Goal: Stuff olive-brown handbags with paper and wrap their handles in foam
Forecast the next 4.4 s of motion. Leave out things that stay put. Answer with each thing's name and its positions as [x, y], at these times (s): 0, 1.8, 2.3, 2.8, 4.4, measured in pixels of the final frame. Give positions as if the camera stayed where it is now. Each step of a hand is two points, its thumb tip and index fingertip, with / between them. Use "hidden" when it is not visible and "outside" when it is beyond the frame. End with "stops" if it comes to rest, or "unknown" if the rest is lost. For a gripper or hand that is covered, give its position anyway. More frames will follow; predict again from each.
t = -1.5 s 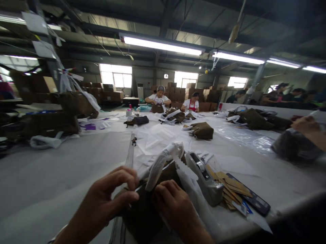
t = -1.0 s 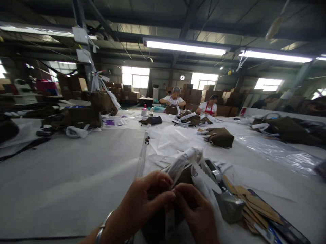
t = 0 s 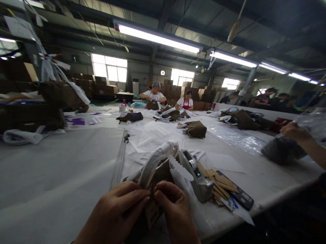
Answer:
olive-brown handbag with foam-wrapped handles: [153, 193] [143, 211] [148, 191] hidden hidden
right hand: [155, 194]/[157, 187] [157, 195]/[159, 175] [154, 234]/[159, 202] unknown

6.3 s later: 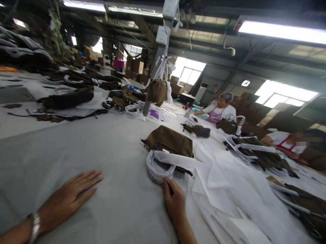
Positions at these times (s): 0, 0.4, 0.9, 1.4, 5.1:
olive-brown handbag with foam-wrapped handles: [170, 146] [172, 149] [172, 153] [173, 148] [180, 148]
right hand: [167, 183]/[162, 181] [166, 187]/[163, 182] [164, 186]/[163, 181] [166, 184]/[162, 181] [166, 172]/[162, 172]

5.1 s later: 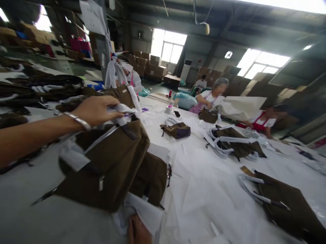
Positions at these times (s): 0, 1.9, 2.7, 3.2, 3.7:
olive-brown handbag with foam-wrapped handles: [149, 180] [141, 178] [149, 226] hidden hidden
olive-brown handbag with foam-wrapped handles: [104, 165] [163, 138] stops
left hand: [132, 110]/[126, 106] [110, 201]/[115, 201] [136, 214]/[133, 210] unknown
right hand: [131, 221]/[128, 219] [132, 223]/[127, 223] outside unknown

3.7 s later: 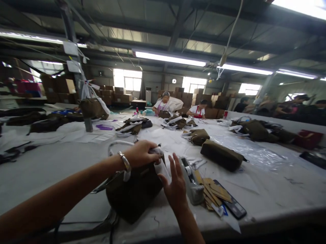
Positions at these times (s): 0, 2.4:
olive-brown handbag with foam-wrapped handles: [135, 190] [146, 187]
left hand: [162, 158]/[159, 162] [95, 143]/[99, 142]
right hand: [163, 174]/[166, 159] [163, 180]/[160, 182]

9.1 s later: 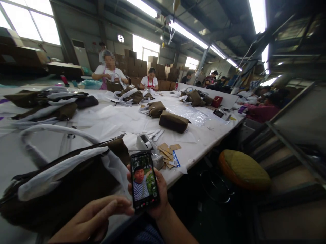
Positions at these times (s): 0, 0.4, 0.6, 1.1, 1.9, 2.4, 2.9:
black smartphone: [144, 180] [137, 184] [133, 182] [133, 186] stops
left hand: [123, 205]/[131, 213] [120, 225]/[134, 212] [124, 239]/[141, 230] [111, 192]/[120, 177] [122, 221]/[135, 213] [113, 217]/[128, 209] [118, 224]/[133, 213]
right hand: [154, 168]/[137, 166] [146, 169]/[126, 169] [143, 169]/[123, 168] [141, 169]/[123, 169] [142, 170]/[119, 170] [141, 170]/[119, 171] [141, 172]/[115, 173]

